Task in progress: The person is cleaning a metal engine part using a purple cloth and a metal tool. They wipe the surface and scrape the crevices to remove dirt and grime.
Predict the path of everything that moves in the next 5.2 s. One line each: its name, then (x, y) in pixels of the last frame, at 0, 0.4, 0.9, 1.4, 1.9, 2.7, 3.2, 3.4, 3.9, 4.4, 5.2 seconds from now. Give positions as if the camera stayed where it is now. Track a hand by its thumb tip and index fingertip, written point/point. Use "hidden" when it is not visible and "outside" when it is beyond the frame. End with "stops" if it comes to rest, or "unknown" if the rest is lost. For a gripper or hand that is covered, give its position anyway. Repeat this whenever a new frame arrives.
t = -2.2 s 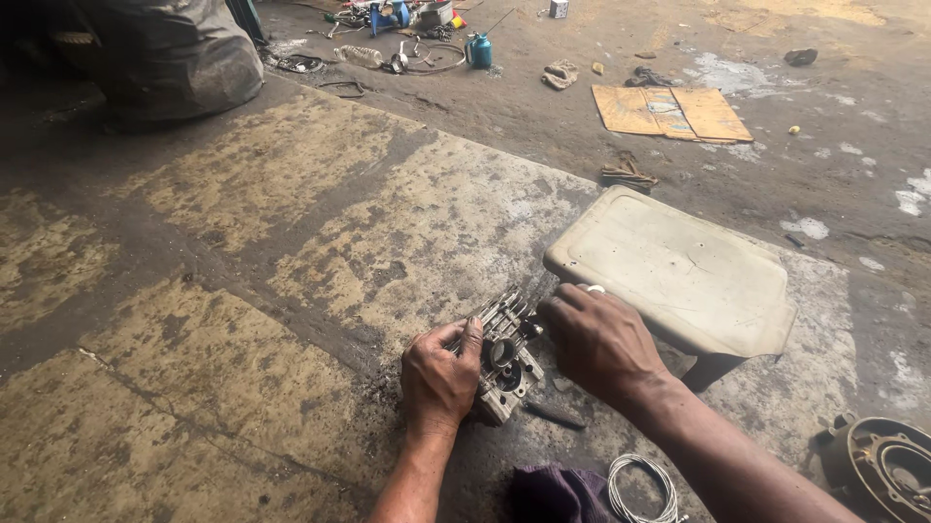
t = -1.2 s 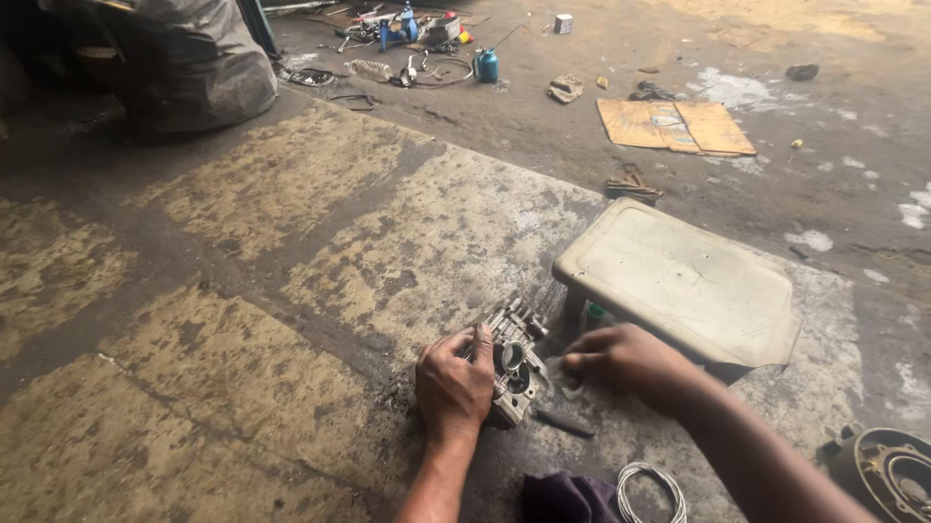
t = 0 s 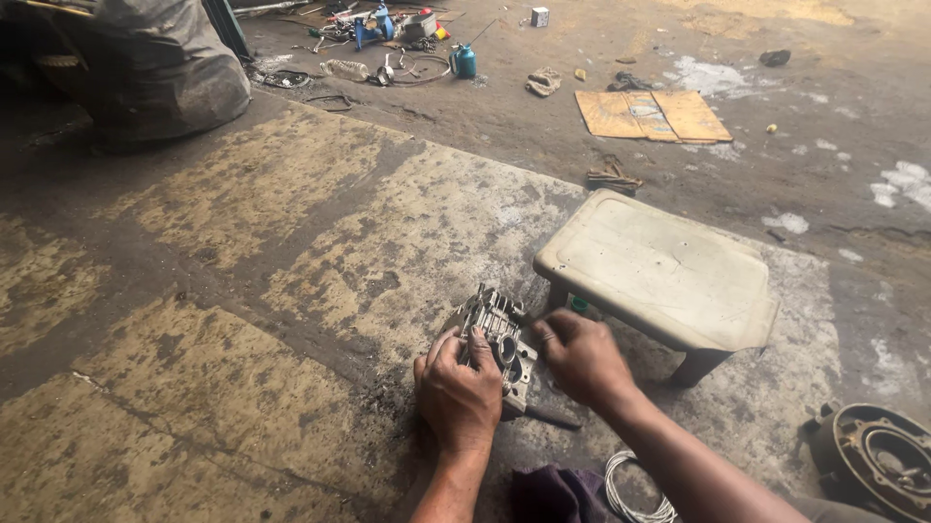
metal scraper with white handle: (532, 334) (527, 319) (530, 327) (525, 322) (528, 321) (529, 325) (527, 319) (536, 324) (526, 356) (520, 304) (504, 297)
left hand: (475, 330)/(470, 347) (475, 327)/(462, 338) (474, 331)/(469, 343) (472, 332)/(470, 339) (471, 330)/(466, 341) (473, 332)/(472, 341) (470, 330)/(468, 340) (468, 329)/(467, 341) (467, 329)/(467, 346) (453, 329)/(458, 340) (458, 334)/(459, 343)
right hand: (539, 328)/(538, 335) (529, 328)/(543, 333) (536, 322)/(536, 320) (524, 334)/(528, 345) (527, 328)/(539, 341) (529, 321)/(527, 325) (527, 334)/(533, 342) (544, 330)/(539, 335) (534, 339)/(534, 349) (517, 305)/(529, 308) (520, 313)/(532, 323)

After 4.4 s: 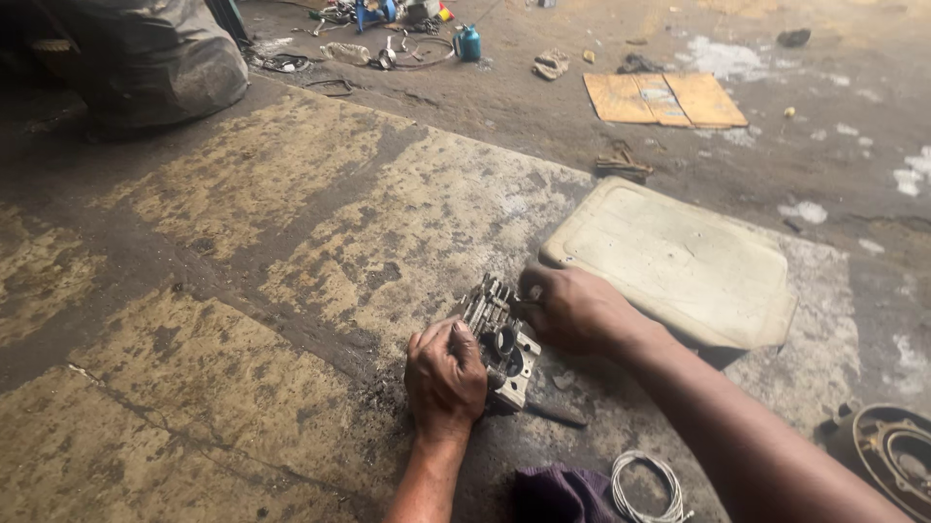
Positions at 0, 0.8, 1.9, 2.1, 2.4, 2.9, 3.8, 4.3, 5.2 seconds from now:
metal scraper with white handle: (522, 298) (505, 290) hidden hidden (530, 321) (523, 351) (531, 375) (533, 360) (541, 355)
left hand: (454, 324)/(459, 334) (459, 328)/(460, 338) (435, 318)/(454, 321) (435, 318)/(454, 321) (441, 314)/(460, 326) (456, 314)/(468, 352) (454, 317)/(466, 343) stops
right hand: (519, 299)/(532, 302) (523, 307)/(534, 317) (527, 477)/(551, 476) (533, 440)/(557, 411) (538, 319)/(532, 307) (528, 364)/(515, 344) (507, 399)/(506, 395) (517, 373)/(506, 370) (523, 366)/(514, 365)

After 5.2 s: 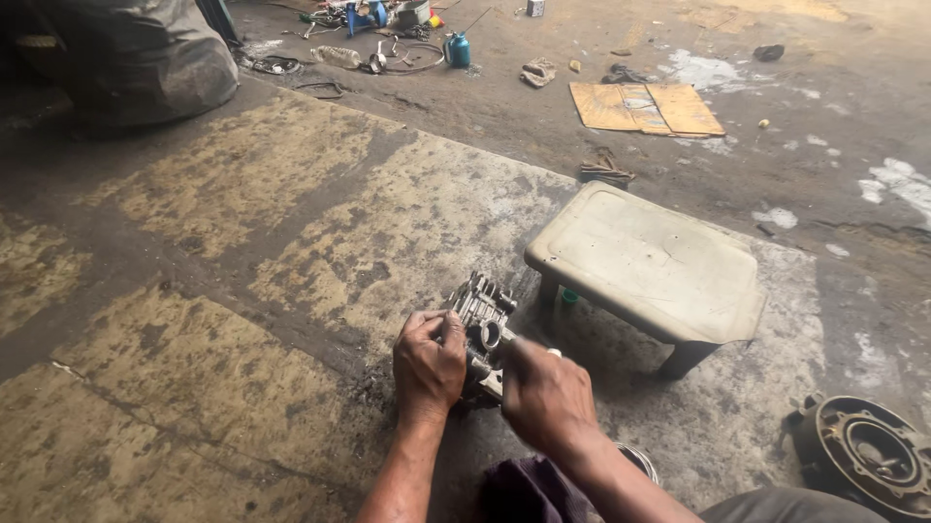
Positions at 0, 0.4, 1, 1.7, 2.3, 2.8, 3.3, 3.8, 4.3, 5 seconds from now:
metal engine cylinder head: (480, 336) (480, 335) (479, 335) (482, 340) (476, 363) (457, 389) stops
metal scraper with white handle: (529, 349) (524, 352) (522, 347) (508, 304) (521, 287) (509, 305) (488, 317) (517, 297) (505, 287) (503, 289)
left hand: (449, 310)/(460, 338) (451, 312)/(455, 329) (445, 313)/(456, 334) (441, 314)/(455, 326) (440, 321)/(440, 362) (415, 316)/(421, 347) (413, 315)/(430, 330) (404, 298)/(416, 349) (402, 292)/(397, 346) (402, 299)/(422, 349)
right hand: (512, 359)/(503, 359) (510, 372)/(496, 360) (501, 360)/(499, 356) (527, 307)/(512, 294) (537, 292)/(515, 286) (523, 313)/(514, 308) (492, 313)/(477, 318) (520, 298)/(520, 300) (516, 304)/(498, 292) (479, 330)/(486, 326)

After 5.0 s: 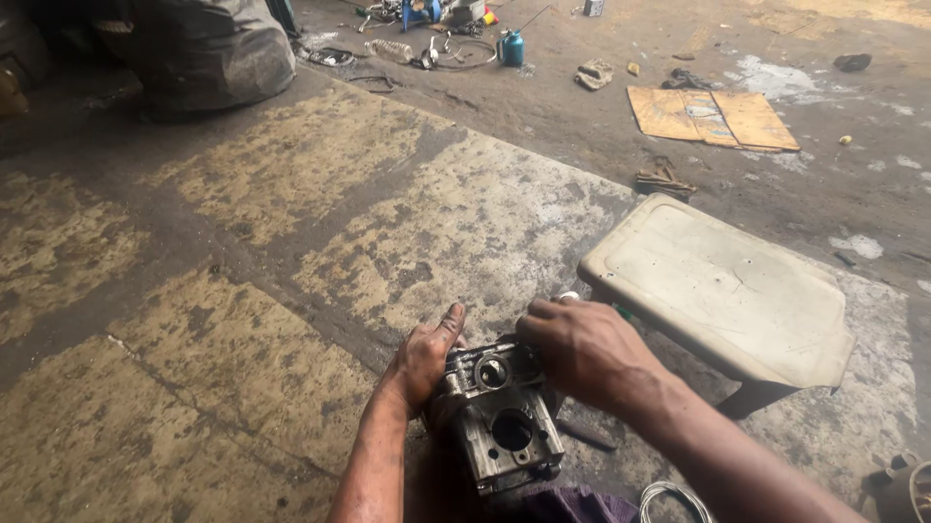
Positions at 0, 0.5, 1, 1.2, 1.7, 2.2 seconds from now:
metal engine cylinder head: (499, 411) (497, 414) (504, 414) (505, 413) (487, 384) (467, 368)
metal scraper with white handle: (553, 308) (589, 309) (577, 322) (569, 317) (591, 485) hidden
purple cloth: (579, 506) (579, 506) (579, 506) (579, 506) outside (605, 479)
left hand: (443, 308)/(460, 362) (438, 303)/(462, 364) (446, 306)/(472, 362) (449, 304)/(468, 365) (392, 285)/(437, 311) (418, 316)/(401, 310)
right hand: (525, 349)/(532, 346) (581, 343)/(590, 363) (578, 336)/(554, 326) (561, 331)/(532, 334) (604, 516)/(627, 507) (628, 402)/(611, 396)

